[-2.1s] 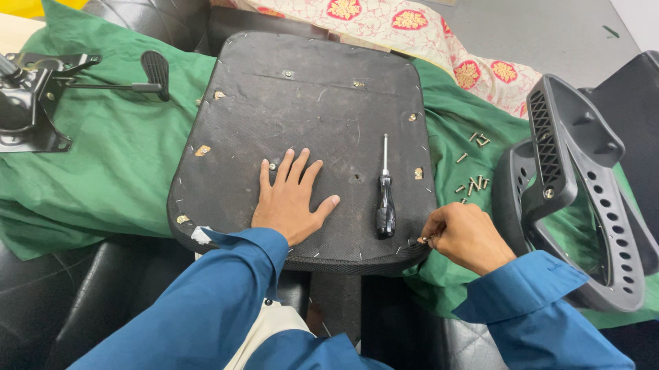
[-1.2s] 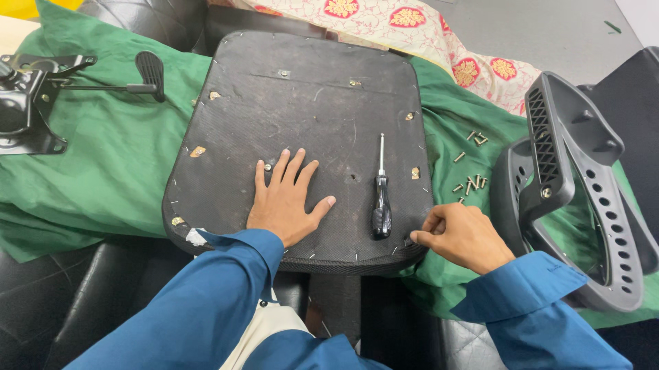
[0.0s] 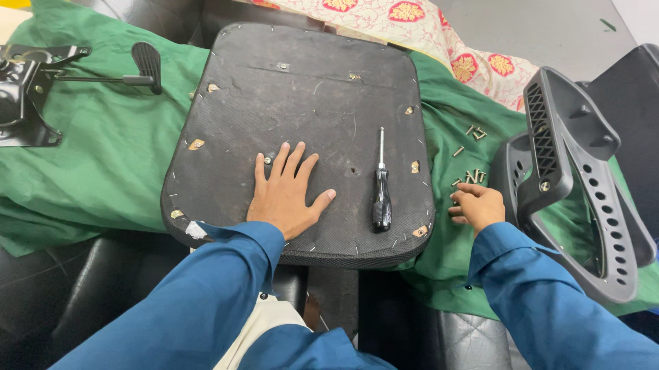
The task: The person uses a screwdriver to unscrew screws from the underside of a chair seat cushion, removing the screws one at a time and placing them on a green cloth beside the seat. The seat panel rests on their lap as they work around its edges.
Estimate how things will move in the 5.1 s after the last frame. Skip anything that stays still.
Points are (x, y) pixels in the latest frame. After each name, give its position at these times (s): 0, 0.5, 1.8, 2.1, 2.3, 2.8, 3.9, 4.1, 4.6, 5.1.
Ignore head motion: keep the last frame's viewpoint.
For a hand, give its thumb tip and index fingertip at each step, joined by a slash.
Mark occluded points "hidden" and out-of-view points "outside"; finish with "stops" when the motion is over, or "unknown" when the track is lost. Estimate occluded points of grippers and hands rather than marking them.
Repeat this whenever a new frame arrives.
black-handled screwdriver: (382, 181) (382, 181) (418, 151) (468, 137) (479, 139) (470, 140) (465, 140) (463, 138) (469, 138) (467, 133)
small metal screw: (453, 196) hidden hidden hidden (462, 185) stops
left hand: (332, 194)/(313, 153) (331, 195)/(313, 154) (329, 196)/(311, 156) (329, 196)/(311, 155) (330, 196)/(312, 155) (331, 197)/(313, 155) (321, 200)/(305, 156) (306, 196)/(286, 151) (302, 191)/(282, 148) (301, 191)/(282, 147)
right hand: (458, 196)/(458, 187) (411, 190)/(422, 178) (410, 143)/(457, 99) (464, 123)/(521, 87) (478, 126)/(532, 94) (468, 126)/(518, 96) (481, 119)/(493, 102) (483, 107)/(492, 94) (501, 101)/(512, 90) (494, 97)/(510, 85)

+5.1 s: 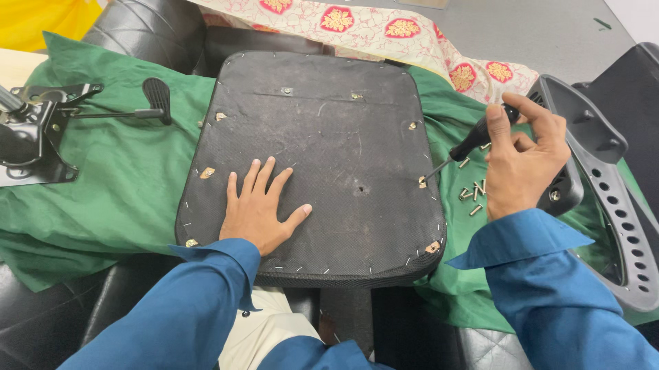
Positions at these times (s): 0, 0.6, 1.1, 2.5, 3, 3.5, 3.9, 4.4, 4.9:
right hand: (492, 109)/(508, 96) (492, 111)/(499, 93) (500, 115)/(499, 96) (503, 109)/(498, 98) (500, 107)/(496, 97) (498, 105)/(500, 90) (507, 109)/(498, 89) stops

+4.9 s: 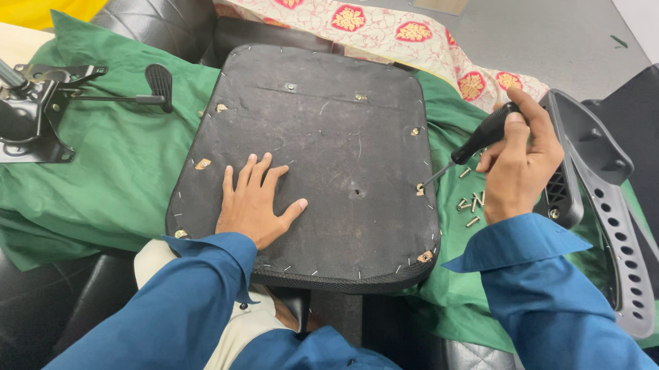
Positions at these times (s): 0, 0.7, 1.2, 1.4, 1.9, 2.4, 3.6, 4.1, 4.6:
right hand: (511, 115)/(510, 95) (495, 108)/(504, 99) (508, 106)/(512, 102) (518, 117)/(517, 98) (506, 112)/(512, 97) (504, 117)/(517, 100) (522, 117)/(519, 97) (527, 116)/(518, 104) (537, 122)/(528, 109)

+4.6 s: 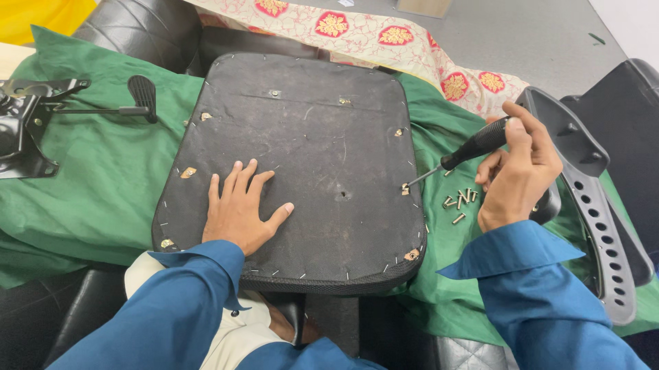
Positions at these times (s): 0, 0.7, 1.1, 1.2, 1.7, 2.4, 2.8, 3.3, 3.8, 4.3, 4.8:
right hand: (513, 119)/(505, 107) (493, 117)/(503, 104) (493, 115)/(497, 105) (499, 117)/(496, 101) (509, 118)/(502, 100) (504, 115)/(498, 108) (502, 118)/(492, 100) (493, 118)/(491, 95) (501, 120)/(504, 102) (492, 112)/(497, 93) (489, 116)/(500, 96)

